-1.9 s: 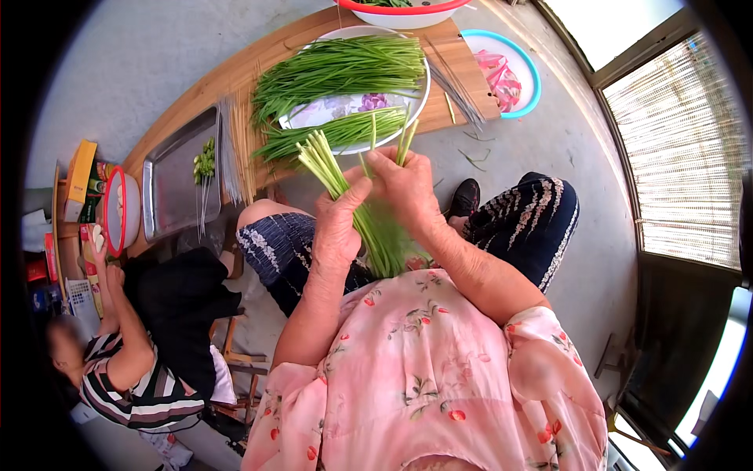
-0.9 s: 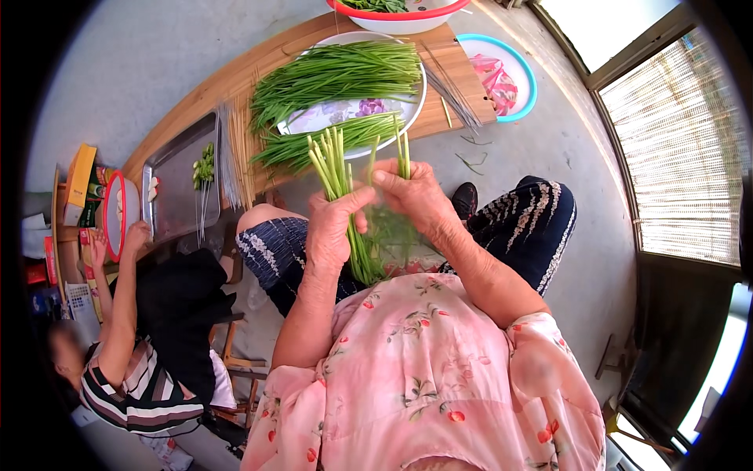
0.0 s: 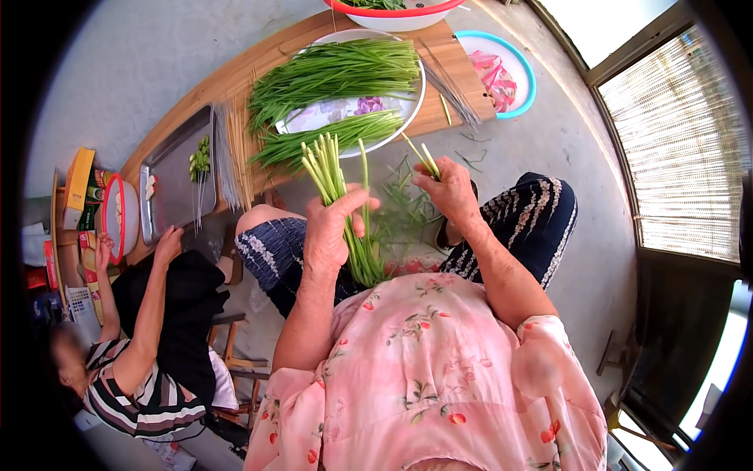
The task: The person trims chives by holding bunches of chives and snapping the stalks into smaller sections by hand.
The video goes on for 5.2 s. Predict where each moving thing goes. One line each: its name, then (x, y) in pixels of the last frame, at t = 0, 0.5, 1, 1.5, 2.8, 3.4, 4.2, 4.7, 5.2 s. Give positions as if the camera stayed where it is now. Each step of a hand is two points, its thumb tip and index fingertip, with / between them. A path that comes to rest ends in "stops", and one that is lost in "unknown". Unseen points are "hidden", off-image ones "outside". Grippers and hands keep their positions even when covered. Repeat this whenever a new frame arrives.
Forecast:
thick bunch of chives: (344, 212) (336, 209) (315, 210) (301, 205) (246, 226) (289, 213) (333, 210) (338, 208) (340, 217)
thin bunch of chives: (438, 180) (394, 193) (397, 177) (381, 198) (408, 201) (416, 177) (382, 174) (400, 163) (450, 140)
left hand: (362, 193)/(365, 191) (344, 178)/(347, 177) (315, 169)/(314, 172) (298, 165)/(295, 168) (215, 184)/(222, 186) (295, 177)/(291, 181) (346, 189)/(349, 181) (357, 187)/(359, 186) (358, 202)/(363, 204)
right hand: (417, 178)/(420, 171) (354, 192)/(356, 201) (365, 190)/(363, 188) (351, 207)/(361, 196) (389, 212)/(385, 210) (395, 168)/(399, 160) (348, 170)/(348, 175) (369, 150)/(369, 159) (437, 108)/(428, 120)

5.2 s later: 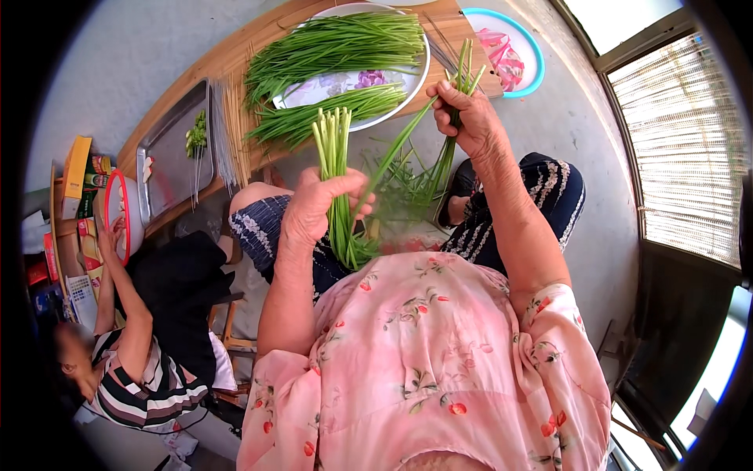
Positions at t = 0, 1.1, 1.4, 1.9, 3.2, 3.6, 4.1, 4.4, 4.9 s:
thick bunch of chives: (338, 193) (341, 194) (333, 198) (334, 190) (313, 186) (304, 192) (333, 181) (374, 176) (348, 200)
thin bunch of chives: (455, 115) (479, 109) (489, 106) (487, 101) (452, 119) (474, 111) (470, 108) (460, 106) (498, 106)
left hand: (357, 178)/(362, 180) (359, 183)/(361, 183) (350, 175)/(354, 176) (349, 170)/(354, 163) (320, 164)/(326, 160) (318, 167)/(321, 164) (357, 160)/(360, 154) (398, 161)/(403, 157) (371, 185)/(370, 188)
right hand: (442, 82)/(432, 94) (475, 62)/(469, 75) (497, 54)/(485, 64) (485, 54)/(473, 69) (438, 88)/(431, 93) (470, 67)/(461, 73) (464, 62)/(455, 68) (454, 61)/(444, 65) (505, 58)/(497, 59)

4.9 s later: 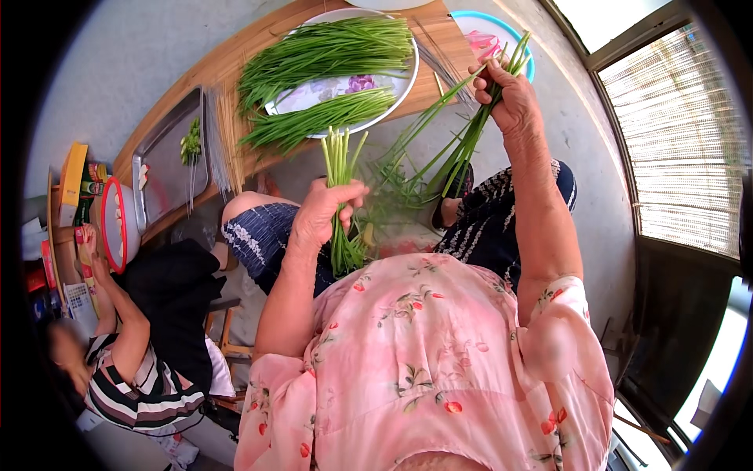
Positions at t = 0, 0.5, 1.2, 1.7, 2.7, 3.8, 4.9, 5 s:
thick bunch of chives: (340, 203) (342, 192) (357, 190) (348, 185) (347, 198) (343, 198) (348, 199) (351, 200)
thin bunch of chives: (487, 106) (501, 104) (402, 156) (406, 158) (406, 162) (417, 165) (413, 170) (412, 168)
left hand: (363, 188)/(361, 191) (346, 164)/(341, 167) (380, 169)/(377, 165) (363, 159)/(368, 162) (361, 178)/(364, 180) (367, 180)/(366, 181) (364, 179)/(363, 181) (370, 182)/(366, 181)
right hand: (492, 59)/(485, 60) (545, 68)/(533, 69) (367, 138)/(367, 140) (376, 139)/(372, 145) (373, 151)/(378, 154) (382, 172)/(379, 163) (382, 155)/(385, 158) (382, 153)/(385, 163)

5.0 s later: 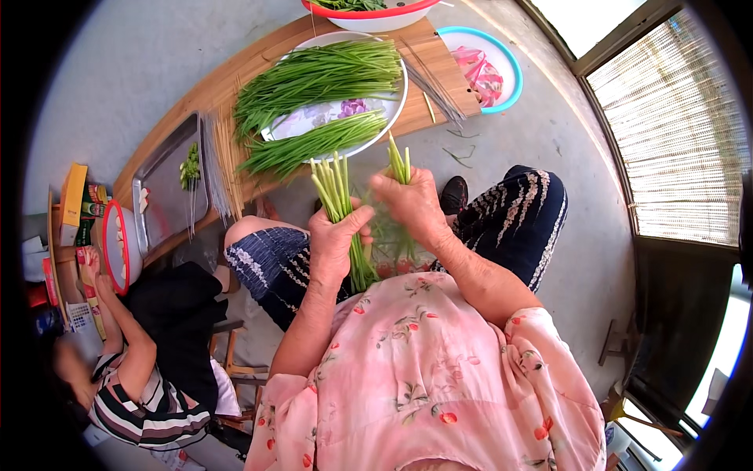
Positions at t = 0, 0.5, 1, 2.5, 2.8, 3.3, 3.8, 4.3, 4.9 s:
thick bunch of chives: (347, 224) (337, 228) (348, 225) (327, 230) (343, 223) (351, 224) (325, 210) (343, 207) (339, 213)
thin bunch of chives: (404, 191) (435, 180) (411, 187) (483, 124) (441, 157) (390, 189) (418, 168) (402, 184) (405, 187)
left hand: (364, 206)/(360, 205) (353, 212)/(356, 216) (364, 210)/(365, 214) (338, 207)/(344, 209) (354, 207)/(362, 199) (369, 208)/(374, 204) (334, 180)/(339, 175) (372, 185)/(363, 180) (364, 198)/(359, 193)
right hand: (374, 178)/(378, 187) (411, 156)/(408, 164) (390, 159)/(390, 180) (513, 82)/(500, 85) (417, 130)/(414, 139) (357, 182)/(360, 185) (385, 150)/(388, 158) (366, 174)/(369, 179) (376, 177)/(383, 182)

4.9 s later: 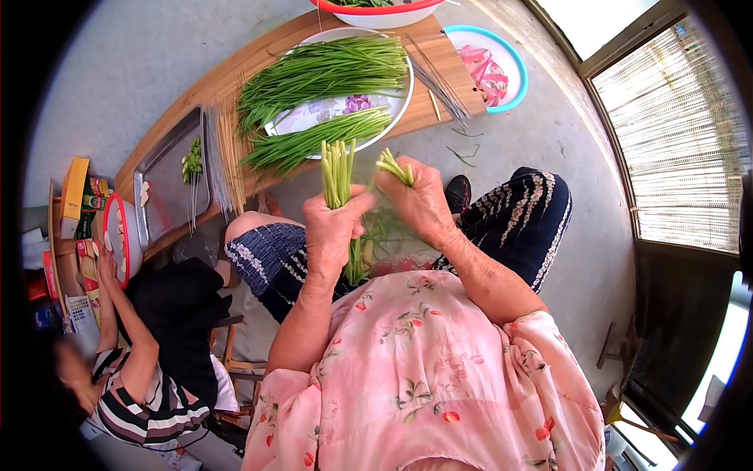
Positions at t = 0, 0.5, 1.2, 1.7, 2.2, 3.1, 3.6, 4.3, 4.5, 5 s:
thick bunch of chives: (342, 212) (341, 218) (346, 218) (344, 217) (342, 220) (353, 203) (337, 200) (342, 189) (332, 194) (320, 190)
thin bunch of chives: (411, 186) (440, 180) (406, 190) (427, 182) (435, 185) (401, 199) (400, 199) (386, 205) stops
left hand: (368, 197)/(364, 192) (365, 203)/(365, 199) (367, 208)/(367, 205) (363, 202)/(365, 201) (364, 205)/(365, 203) (379, 182)/(382, 179) (363, 179)/(364, 173) (373, 185)/(368, 184) (363, 182)/(359, 183) (352, 173)/(347, 175)
right hand: (381, 176)/(388, 181) (412, 169)/(417, 171) (374, 186)/(384, 185) (403, 171)/(402, 169) (403, 167)/(401, 176) (382, 168)/(362, 173) (373, 178)/(358, 181) (353, 200)/(358, 204) (353, 200)/(354, 202) (358, 203)/(360, 199)

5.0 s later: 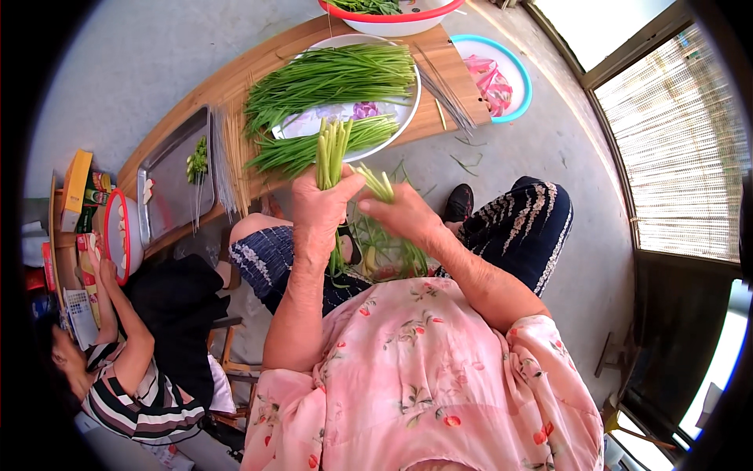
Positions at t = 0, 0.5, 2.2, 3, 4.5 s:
thick bunch of chives: (328, 193) (330, 198) (342, 210) (325, 207) (312, 202)
thin bunch of chives: (393, 210) (394, 209) (403, 183) (435, 170) (444, 177)
left hand: (360, 178)/(355, 179) (361, 175)/(354, 160) (369, 198)/(365, 189) (348, 187)/(352, 185) (340, 177)/(338, 168)
right hand: (364, 208)/(365, 204) (364, 206)/(367, 197) (365, 173)/(365, 173) (413, 140)/(409, 150) (414, 164)/(415, 163)

